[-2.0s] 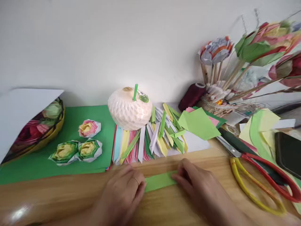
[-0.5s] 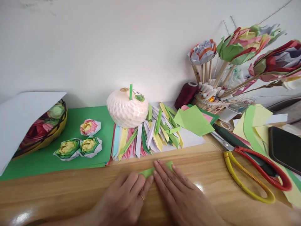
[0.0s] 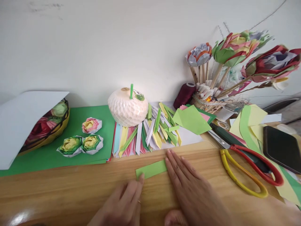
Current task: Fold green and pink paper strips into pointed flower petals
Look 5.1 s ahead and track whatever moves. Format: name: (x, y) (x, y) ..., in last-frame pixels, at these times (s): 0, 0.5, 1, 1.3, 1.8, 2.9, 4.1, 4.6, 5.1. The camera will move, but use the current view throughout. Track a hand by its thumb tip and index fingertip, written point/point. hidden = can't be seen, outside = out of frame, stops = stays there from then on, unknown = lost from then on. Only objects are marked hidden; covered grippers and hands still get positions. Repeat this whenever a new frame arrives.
light green paper strip: (153, 169) (153, 169) (154, 169) (154, 168) (153, 167) (160, 171) (158, 171) (158, 171) (158, 168)
left hand: (139, 198)/(140, 186) (139, 199)/(137, 188) (137, 197)/(138, 186) (139, 200)/(137, 188) (142, 198)/(158, 176) (149, 189)/(150, 185) (146, 179)/(145, 185) (144, 177)/(150, 182) (144, 180)/(149, 186)
right hand: outside/(166, 159) outside/(155, 174) (173, 222)/(171, 165) (173, 168)/(170, 155) (169, 182)/(168, 188) (164, 183)/(168, 191) (159, 180)/(161, 189) (160, 181)/(161, 191) (159, 176)/(160, 186)

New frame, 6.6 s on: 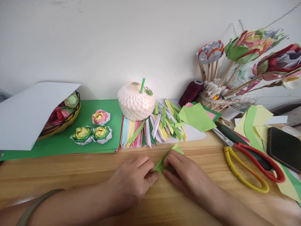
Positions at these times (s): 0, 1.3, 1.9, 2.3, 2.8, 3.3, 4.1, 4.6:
light green paper strip: (164, 159) (172, 184) (172, 185) (172, 185) (172, 185) (170, 185) (174, 184) (165, 163)
left hand: (157, 174)/(153, 178) (156, 172)/(160, 167) (154, 170)/(159, 165) (153, 171)/(159, 167) (153, 170)/(159, 165) (153, 171)/(158, 165) (148, 174)/(158, 167) (158, 177)/(162, 176)
right hand: (166, 169)/(167, 173) (168, 161)/(164, 164) (169, 167)/(165, 167) (169, 168)/(164, 167) (171, 166)/(167, 168) (169, 168)/(160, 163) (191, 179)/(183, 186) (178, 168)/(172, 175)

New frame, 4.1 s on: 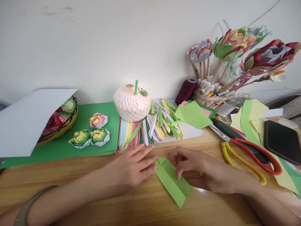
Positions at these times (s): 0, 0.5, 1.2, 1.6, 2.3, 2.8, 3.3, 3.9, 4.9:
light green paper strip: (172, 181) (163, 162) (161, 158) (161, 157) (161, 158) (161, 157) (162, 156) (160, 162) (167, 181)
left hand: (146, 173)/(156, 166) (155, 175)/(159, 174) (153, 176)/(156, 174) (154, 180)/(155, 180) (155, 182)/(155, 181) (156, 181)/(158, 176) (154, 181)/(159, 174) (154, 168)/(154, 167) (154, 172)/(159, 166)
right hand: (189, 176)/(181, 183) (175, 166)/(170, 173) (168, 172)/(166, 175) (167, 167)/(168, 174) (168, 166)/(169, 173) (168, 166)/(169, 172) (171, 167)/(167, 175) (165, 183)/(158, 177) (168, 162)/(163, 164)

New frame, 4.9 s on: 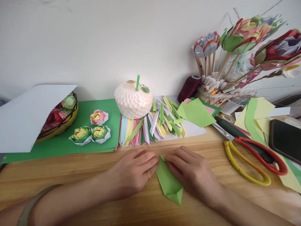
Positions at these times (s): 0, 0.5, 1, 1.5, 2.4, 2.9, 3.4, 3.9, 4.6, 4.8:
light green paper strip: (169, 180) (168, 181) (168, 182) (167, 181) (166, 166) (164, 168) (164, 169) (161, 162) (162, 163) (161, 161)
left hand: (156, 170)/(160, 164) (153, 170)/(160, 164) (152, 170)/(160, 163) (152, 170)/(160, 162) (152, 164)/(151, 164) (151, 163)/(148, 169) (157, 173)/(150, 168) (155, 169)/(150, 165) (155, 166)/(152, 171) (154, 162)/(151, 168)
right hand: (170, 160)/(165, 163) (170, 164)/(165, 165) (169, 165)/(167, 166) (168, 167)/(163, 164) (181, 159)/(184, 165) (178, 165)/(182, 173) (177, 175)/(180, 177) (176, 162)/(178, 171) stops

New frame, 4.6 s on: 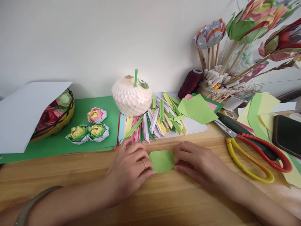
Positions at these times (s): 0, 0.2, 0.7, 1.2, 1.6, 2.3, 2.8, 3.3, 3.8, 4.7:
left hand: (155, 165)/(152, 170) (154, 161)/(151, 167) (154, 160)/(150, 167) (153, 158)/(151, 166) (154, 157)/(150, 166) (154, 155)/(149, 165) (153, 156)/(148, 165) (159, 163)/(156, 167) (149, 172)/(149, 172) (149, 172)/(143, 179)
right hand: (176, 162)/(178, 168) (177, 160)/(180, 168) (174, 160)/(178, 167) (173, 159)/(176, 166) (174, 158)/(177, 168) (174, 158)/(176, 166) (173, 158)/(178, 163) (173, 168)/(172, 173) (185, 167)/(179, 175) (173, 173)/(161, 172)

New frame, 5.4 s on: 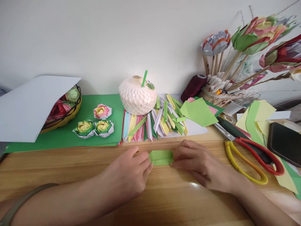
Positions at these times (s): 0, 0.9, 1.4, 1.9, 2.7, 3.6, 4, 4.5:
light green paper strip: (161, 158) (155, 168) (159, 156) (158, 157) (159, 154) stops
left hand: (149, 169)/(146, 170) (154, 158)/(156, 153) (149, 151)/(149, 153) (149, 160)/(150, 155) (148, 153)/(146, 159) (149, 150)/(146, 158) (149, 150)/(145, 156) (149, 150)/(145, 155)
right hand: (184, 162)/(173, 170) (171, 165)/(161, 160) (171, 162)/(164, 151) (170, 162)/(166, 156) (171, 156)/(171, 159) (169, 152)/(170, 160) (169, 152)/(171, 160) (171, 153)/(172, 161)

